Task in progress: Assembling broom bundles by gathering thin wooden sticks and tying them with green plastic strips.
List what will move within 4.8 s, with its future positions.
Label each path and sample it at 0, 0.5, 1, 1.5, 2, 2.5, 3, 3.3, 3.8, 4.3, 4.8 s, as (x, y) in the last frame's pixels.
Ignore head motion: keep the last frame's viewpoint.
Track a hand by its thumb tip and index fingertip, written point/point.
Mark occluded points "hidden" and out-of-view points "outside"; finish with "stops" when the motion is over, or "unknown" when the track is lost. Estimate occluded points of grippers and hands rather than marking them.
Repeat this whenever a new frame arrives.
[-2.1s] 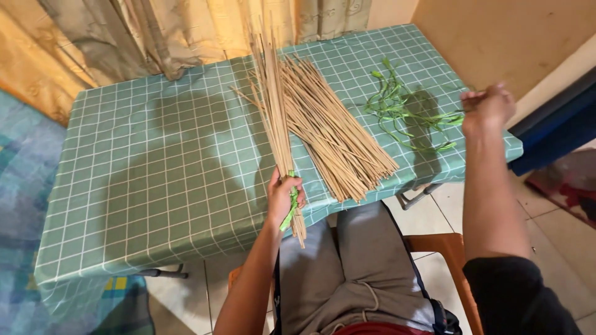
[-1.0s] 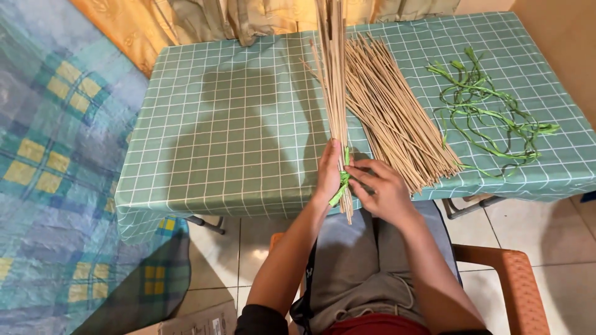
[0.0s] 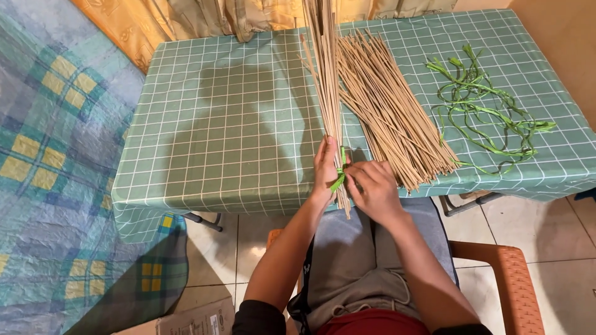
thick bundle of wooden sticks: (330, 102) (329, 99) (335, 98) (335, 98) (333, 98) (340, 100) (341, 103) (343, 104) (310, 107) (302, 119) (300, 159)
green plastic tie strip: (341, 176) (340, 175) (342, 179) (347, 178) (351, 176) (351, 184) (351, 183) (351, 189) (343, 173) (366, 168) (373, 160)
left hand: (327, 140)/(334, 134) (332, 138)/(344, 143) (335, 139)/(347, 142) (338, 144)/(347, 143) (341, 144)/(340, 138) (347, 140)/(351, 137) (341, 138)/(352, 151) (344, 140)/(353, 152) (317, 135)/(328, 139) (339, 145)/(328, 128) (348, 153)/(334, 150)
right hand: (348, 176)/(345, 174) (347, 181)/(348, 174) (347, 186)/(350, 184) (355, 180)/(354, 176) (360, 172)/(356, 168) (347, 192)/(350, 193) (351, 191)/(351, 193) (348, 197)/(345, 193) (359, 178)/(362, 183) (398, 161)/(376, 142) (379, 187)/(376, 142)

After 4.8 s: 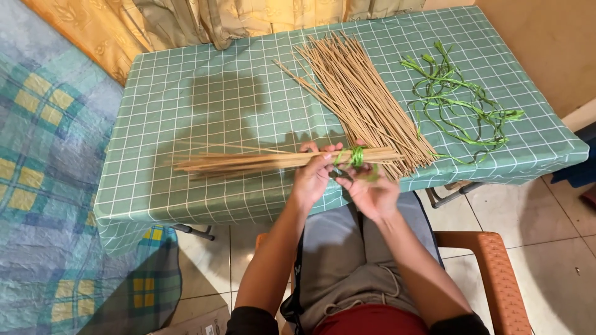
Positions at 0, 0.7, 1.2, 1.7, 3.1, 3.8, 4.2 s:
thick bundle of wooden sticks: (284, 161) (287, 159) (282, 159) (270, 147) (268, 128) (328, 86) (372, 78)
green plastic tie strip: (355, 157) (374, 162) (383, 160) (464, 124) hidden hidden hidden
left hand: (330, 152)/(317, 150) (330, 151)/(323, 152) (332, 150)/(323, 150) (320, 149)/(312, 149) (338, 152)/(333, 154) (334, 157)/(347, 141) (328, 153)/(341, 141)
right hand: (362, 183)/(356, 139) (360, 164)/(371, 153) (367, 164)/(374, 150) (455, 116)/(458, 119) (340, 188)/(330, 157) (368, 162)/(369, 132) (388, 134)/(387, 97)

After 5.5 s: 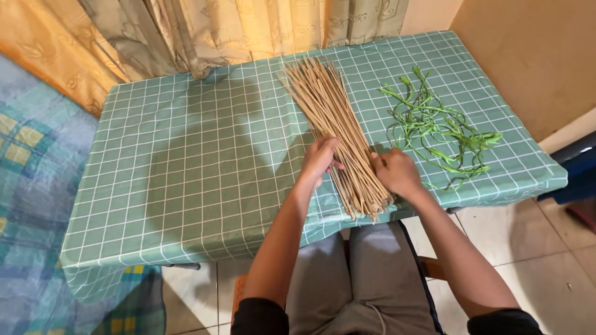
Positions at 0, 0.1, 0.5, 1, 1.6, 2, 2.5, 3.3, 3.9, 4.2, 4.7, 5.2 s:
thin bundle of wooden sticks: hidden hidden hidden (347, 96) (251, 199) (242, 189) (275, 139) (285, 135) (316, 143) (313, 135) (297, 156) (290, 145)
left hand: (337, 138)/(332, 137) (337, 134)/(329, 133) (319, 159)/(322, 154) (300, 182)/(307, 179) (272, 174)/(294, 185) (287, 178)/(303, 197) (299, 180)/(308, 185) (292, 176)/(306, 174) (337, 160)/(339, 161) (322, 161)/(339, 175) (314, 191)/(342, 211) (294, 175)/(311, 187)
right hand: (371, 158)/(377, 168) (369, 158)/(377, 170) (363, 169)/(371, 170) (377, 152)/(385, 157) (358, 195)/(359, 186) (334, 209)/(336, 209) (317, 220)/(320, 223) (403, 183)/(406, 183) (386, 207)/(385, 212) (354, 225)/(351, 225) (378, 223)/(361, 214) (372, 185)/(378, 180)

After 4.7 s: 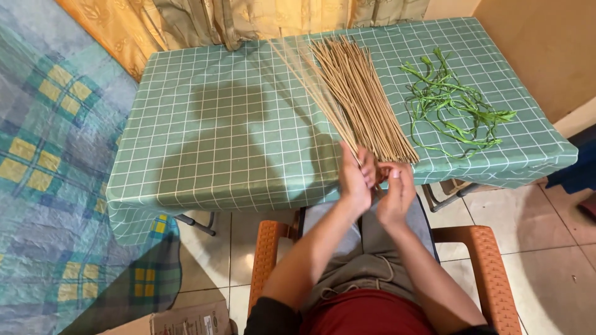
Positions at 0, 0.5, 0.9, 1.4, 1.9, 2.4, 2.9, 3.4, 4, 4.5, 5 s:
thin bundle of wooden sticks: (326, 107) (317, 105) (319, 103) (320, 105) (317, 100) (299, 109) (304, 98) (308, 100) (296, 105) (304, 93) (302, 93)
left hand: (338, 140)/(363, 158) (318, 133)/(333, 145) (320, 134)/(335, 145) (320, 134)/(335, 145) (330, 136)/(335, 149) (301, 136)/(321, 147) (310, 136)/(326, 147) (313, 134)/(333, 142) (298, 134)/(320, 149) (307, 133)/(324, 151) (306, 132)/(324, 148)
right hand: (395, 169)/(379, 164) (389, 147)/(395, 143) (384, 146)/(392, 147) (411, 137)/(411, 137) (329, 178)/(328, 177) (331, 190)/(337, 186) (375, 158)/(383, 148) (404, 149)/(407, 135) (326, 194)/(329, 172) (392, 138)/(403, 134) (418, 136)/(419, 137)

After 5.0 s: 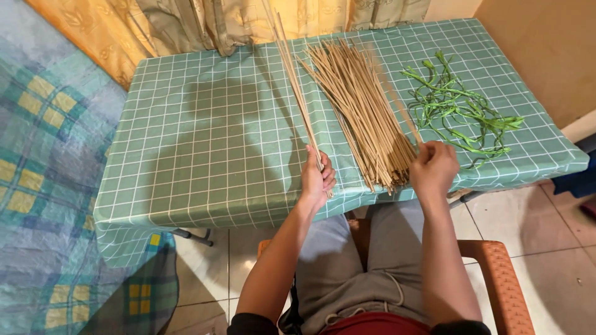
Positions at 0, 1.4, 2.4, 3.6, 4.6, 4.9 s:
thin bundle of wooden sticks: (301, 104) (298, 124) (303, 109) (294, 123) (306, 109) (306, 111)
right hand: (423, 147)/(425, 148) (335, 203)/(347, 200) (425, 156)/(429, 154) (344, 188)/(343, 189) (412, 148)/(413, 152) (419, 146)/(418, 149)

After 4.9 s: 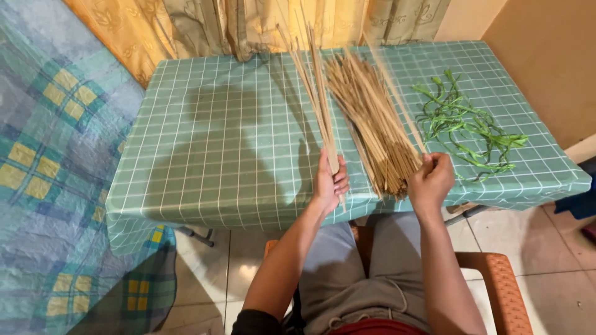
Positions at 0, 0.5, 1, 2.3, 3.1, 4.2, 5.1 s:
thin bundle of wooden sticks: (322, 116) (341, 105) (311, 104) (312, 111) (329, 108) (322, 113) (314, 122)
single thin wooden stick: hidden hidden hidden (379, 143) hidden (376, 158) (332, 188)
left hand: (323, 148)/(342, 163) (365, 121)/(369, 132) (326, 118)/(344, 137) (310, 142)/(327, 161) (336, 151)/(342, 168) (319, 151)/(339, 168) (348, 169)/(337, 160)
right hand: (429, 156)/(428, 159) (391, 172)/(391, 174) (363, 192)/(370, 168) (340, 161)/(342, 146) (338, 136)/(344, 124) (366, 187)/(364, 188) (317, 270)/(317, 267)

